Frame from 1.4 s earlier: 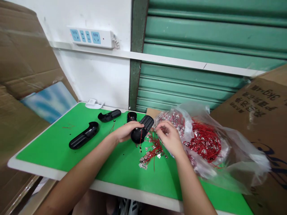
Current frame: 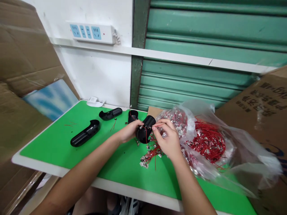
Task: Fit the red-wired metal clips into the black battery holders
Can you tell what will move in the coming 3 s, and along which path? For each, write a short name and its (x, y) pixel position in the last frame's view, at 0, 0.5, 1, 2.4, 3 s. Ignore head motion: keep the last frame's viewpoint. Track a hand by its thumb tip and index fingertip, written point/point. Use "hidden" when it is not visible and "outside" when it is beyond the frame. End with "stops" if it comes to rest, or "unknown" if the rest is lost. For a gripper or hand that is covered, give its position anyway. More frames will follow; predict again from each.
red-wired metal clip: (148, 129) (148, 130) (146, 131) hidden (151, 138)
left hand: (144, 124)/(147, 129) (145, 124)/(148, 128) (146, 127)/(149, 126) (149, 129)/(150, 113) (154, 129)/(151, 114)
right hand: (155, 127)/(153, 128) (154, 127)/(151, 129) (152, 129)/(149, 130) (152, 130)/(156, 114) (153, 128)/(153, 113)

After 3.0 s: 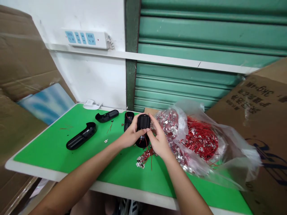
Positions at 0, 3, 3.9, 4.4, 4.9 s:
black battery holder: (129, 120) (129, 120) (128, 121) (140, 123) (141, 130)
left hand: (148, 128)/(146, 114) (74, 206)/(81, 210) (132, 116)/(126, 104) (127, 108)/(122, 103) (143, 122)/(147, 125)
right hand: (147, 128)/(147, 113) (147, 128)/(151, 128) (142, 135)/(139, 126) (148, 123)/(147, 122) (150, 123)/(151, 121)

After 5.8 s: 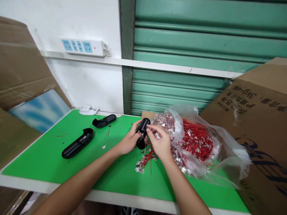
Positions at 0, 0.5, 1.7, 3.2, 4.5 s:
left hand: (143, 133)/(143, 121) (142, 134)/(145, 123) (140, 136)/(144, 124) (143, 135)/(145, 133) (141, 136)/(144, 133)
right hand: (148, 129)/(146, 127) (146, 133)/(144, 122) (144, 135)/(140, 130) (144, 136)/(146, 121) (143, 136)/(145, 121)

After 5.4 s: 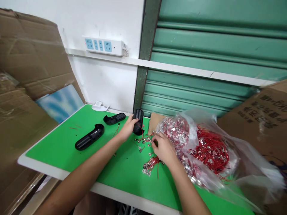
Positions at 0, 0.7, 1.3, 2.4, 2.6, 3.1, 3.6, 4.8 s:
black battery holder: (138, 122) (147, 136) stops
left hand: (139, 118)/(137, 117) (149, 130)/(151, 133) (149, 134)/(151, 131) (149, 134)/(149, 132) (150, 134)/(149, 129) (152, 135)/(149, 131) (151, 135)/(150, 130) (151, 135)/(152, 125)
right hand: (154, 141)/(152, 142) (153, 137)/(151, 139) (153, 136)/(150, 137) (152, 137)/(150, 138) (156, 136)/(155, 126) (153, 135)/(154, 121) stops

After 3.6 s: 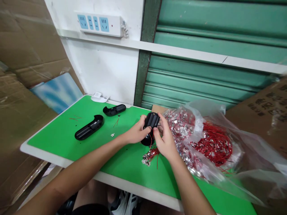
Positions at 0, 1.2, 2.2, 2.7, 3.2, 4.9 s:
black battery holder: (150, 127) (150, 127) outside hidden hidden hidden
left hand: (152, 128)/(151, 123) (152, 127)/(153, 117) outside unknown
right hand: (155, 127)/(157, 112) (154, 127)/(156, 112) (160, 121)/(158, 116) (158, 123)/(153, 123) (154, 125)/(152, 117) outside

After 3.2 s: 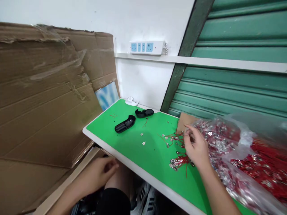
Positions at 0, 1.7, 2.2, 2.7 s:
left hand: (117, 163)/(114, 169) (129, 123)/(125, 119) (128, 125)/(124, 118) (130, 126)/(126, 120)
right hand: (185, 133)/(183, 125) outside unknown

